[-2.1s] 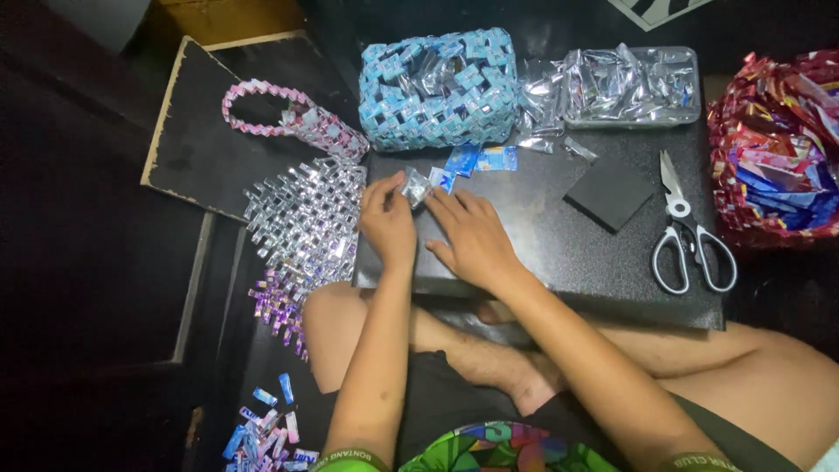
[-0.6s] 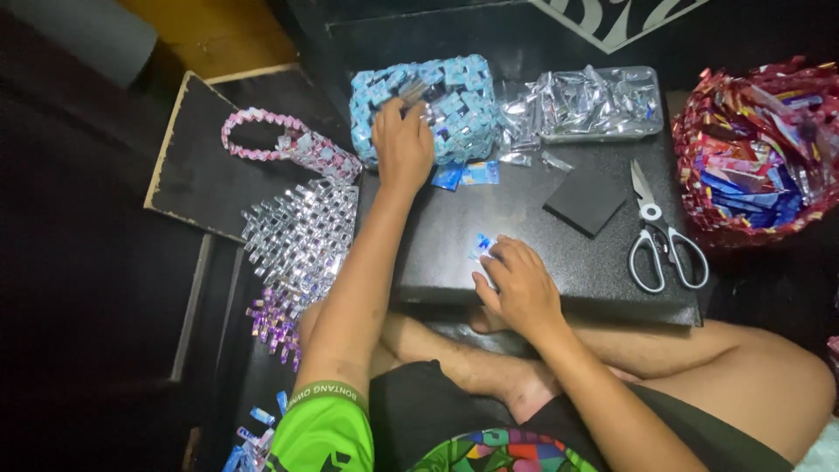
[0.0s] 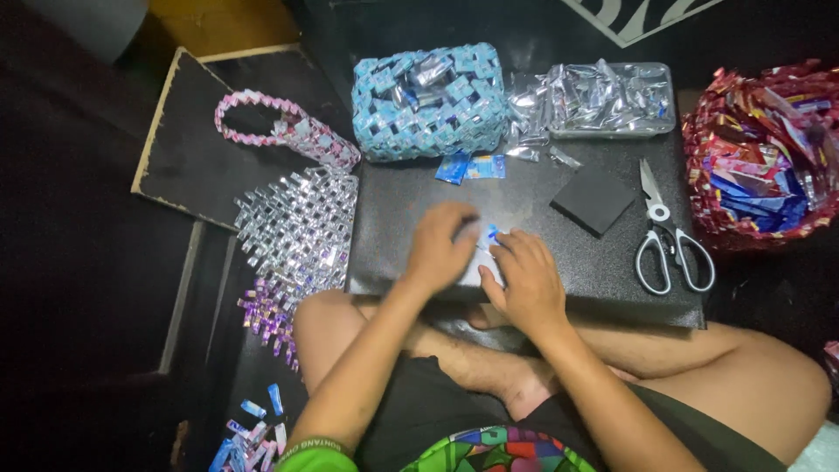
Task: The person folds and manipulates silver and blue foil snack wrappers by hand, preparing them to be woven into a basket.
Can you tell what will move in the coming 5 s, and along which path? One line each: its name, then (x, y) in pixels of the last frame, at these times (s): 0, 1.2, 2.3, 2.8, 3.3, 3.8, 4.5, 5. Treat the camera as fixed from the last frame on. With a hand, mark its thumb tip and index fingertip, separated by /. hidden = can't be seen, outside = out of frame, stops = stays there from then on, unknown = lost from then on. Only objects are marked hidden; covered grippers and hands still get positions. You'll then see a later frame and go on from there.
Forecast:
light blue and silver foil wrapper: (488, 240) (505, 267) (502, 246) (499, 259) (492, 276) (511, 265) (497, 275) (496, 249)
left hand: (473, 225)/(475, 209) (492, 277)/(497, 256) (481, 247)/(493, 239) (487, 276)/(503, 239) (484, 297)/(476, 269) (508, 283)/(497, 272) (497, 290)/(491, 278) (485, 253)/(488, 251)
right hand: (482, 267)/(493, 247) (497, 270)/(509, 271) (497, 252)/(513, 257) (500, 264)/(504, 269) (505, 284)/(508, 279) (513, 258)/(511, 254) (509, 266)/(513, 275) (504, 262)/(507, 276)

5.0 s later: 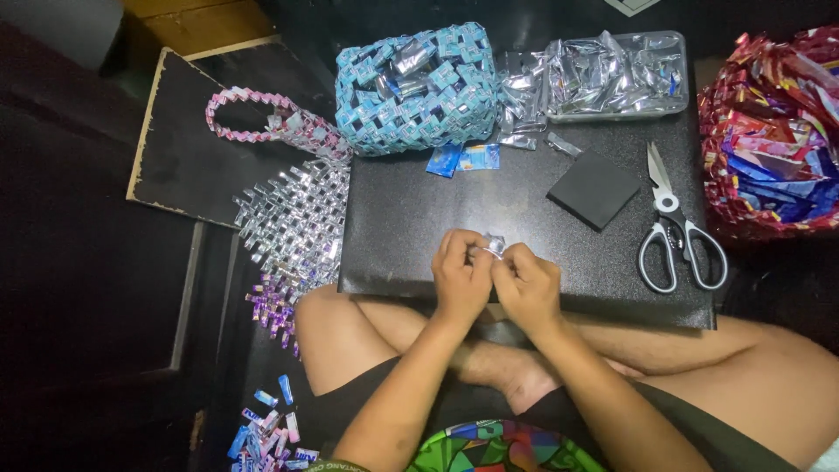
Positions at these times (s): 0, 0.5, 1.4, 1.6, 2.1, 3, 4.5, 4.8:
light blue and silver foil wrapper: (493, 245) (510, 242) (499, 232) (494, 238) (494, 246) (508, 249) stops
left hand: (481, 249)/(485, 247) (510, 261)/(492, 245) (499, 248)/(489, 243) (491, 248)/(479, 226) (481, 252)/(481, 251) (498, 251)/(493, 268) (503, 273)/(477, 253) (501, 274)/(487, 249)
right hand: (502, 259)/(504, 274) (526, 248)/(530, 240) (509, 257)/(510, 249) (506, 260)/(507, 259) (502, 261)/(502, 263) (533, 255)/(532, 249) (523, 251)/(518, 238) (520, 251)/(516, 241)

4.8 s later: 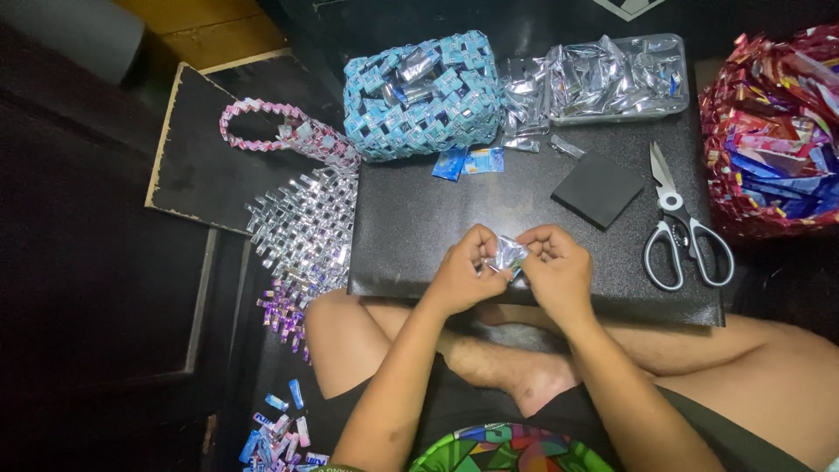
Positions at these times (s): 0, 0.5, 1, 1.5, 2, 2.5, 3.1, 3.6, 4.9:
light blue and silver foil wrapper: (507, 256) (512, 251) (501, 246) (506, 237) (392, 142) (395, 70) hidden hidden hidden
bright blue foil wrapper: (450, 164) (450, 164) (450, 164) (450, 164) (450, 164) (450, 164) (448, 162) (448, 192) (486, 239)
left hand: (505, 278)/(491, 253) (508, 269)/(489, 246) (492, 246)/(472, 235) (501, 252)/(489, 231) (393, 151)/(391, 147) (393, 91)/(383, 59) (452, 174)/(425, 164) (450, 205)/(445, 208) (480, 235)/(471, 247)
right hand: (524, 254)/(520, 245) (530, 252)/(524, 236) (516, 261)/(521, 240) (513, 253)/(512, 253) (524, 252)/(517, 235) (520, 260)/(515, 246) (511, 260)/(505, 249) (515, 254)/(510, 241) (508, 248)/(505, 222)

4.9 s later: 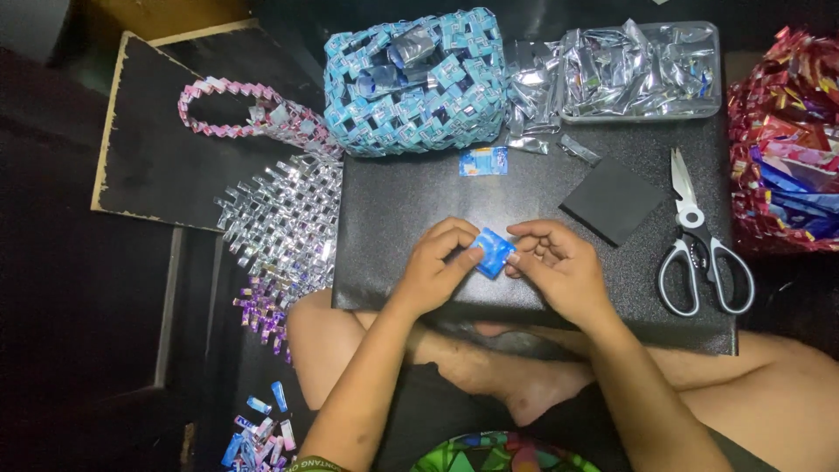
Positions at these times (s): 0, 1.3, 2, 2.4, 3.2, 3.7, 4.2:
bright blue foil wrapper: (492, 252) (492, 243) (505, 256) (505, 265) (499, 262) (499, 261) (493, 259)
left hand: (485, 249)/(475, 261) (492, 264)/(487, 229) (490, 257)/(498, 244) (489, 264)/(497, 274) (488, 258)/(487, 269) (488, 260)/(493, 250) (485, 253)/(489, 245)
right hand: (514, 259)/(512, 231) (509, 258)/(499, 234) (517, 258)/(504, 278) (514, 259)/(507, 278) (514, 263)/(505, 276) (513, 252)/(507, 267) (506, 259)/(496, 256)

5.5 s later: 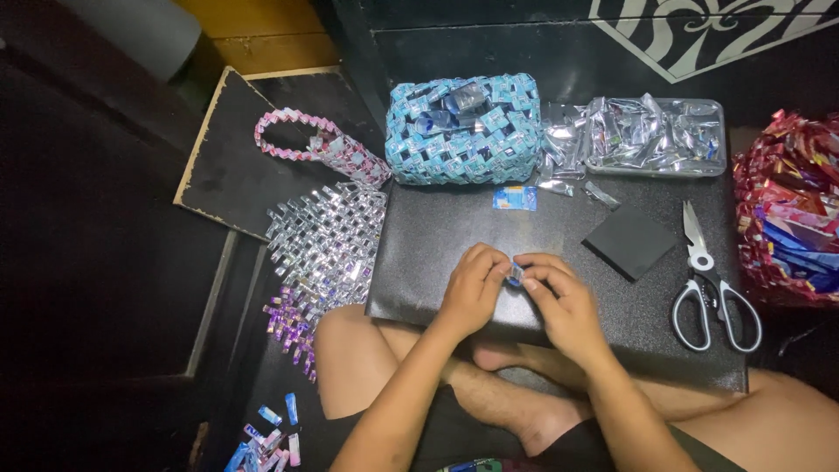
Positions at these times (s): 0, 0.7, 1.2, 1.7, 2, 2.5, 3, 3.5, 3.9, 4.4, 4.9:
bright blue foil wrapper: (514, 274) (521, 272) (526, 270) (527, 266) (525, 274) (529, 271) (526, 282) (527, 279) (529, 277) (529, 285) (528, 301)
left hand: (506, 261)/(510, 275) (516, 281)/(516, 265) (512, 279)/(516, 268) (513, 280)/(518, 265) (510, 279)/(520, 270) (516, 286)/(517, 271) (509, 288)/(518, 275) (512, 288)/(517, 276) (513, 280)/(518, 266) (515, 284)/(527, 277) (521, 301)/(518, 305)
right hand: (531, 282)/(523, 285) (537, 278)/(532, 275) (541, 274)/(534, 261) (540, 276)/(537, 261) (541, 278)/(540, 264) (540, 280)/(539, 267) (546, 285)/(538, 272) (539, 283)/(542, 265) (541, 284)/(542, 274) (541, 290)/(539, 277) (542, 299)/(536, 289)

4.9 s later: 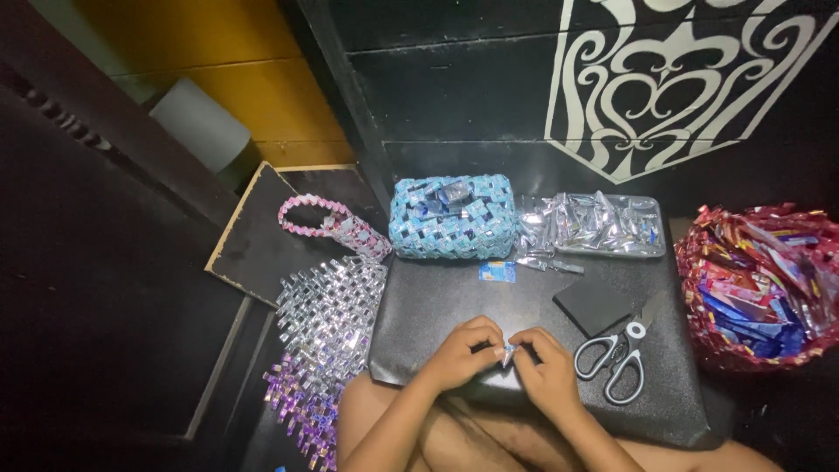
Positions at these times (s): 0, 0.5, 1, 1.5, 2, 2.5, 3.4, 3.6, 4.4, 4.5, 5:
bright blue foil wrapper: (507, 354) (508, 338) (509, 342) (512, 339) (521, 342) (509, 369) (527, 341) stops
left hand: (501, 352)/(499, 357) (496, 346)/(491, 327) (499, 352)/(499, 347) (502, 353)/(506, 326) (508, 341)/(511, 348) (513, 345)/(518, 342) (519, 348)/(519, 339) (515, 344)/(521, 349) (513, 347)/(518, 345) (517, 350)/(519, 349) (518, 354)/(518, 355)
right hand: (519, 354)/(514, 344) (520, 346)/(522, 336) (521, 349)/(519, 344) (518, 359)/(520, 359) (534, 342)/(533, 348) (521, 372)/(521, 359) (537, 351)/(538, 346) (543, 348)/(534, 333) (537, 345)/(540, 341) stops

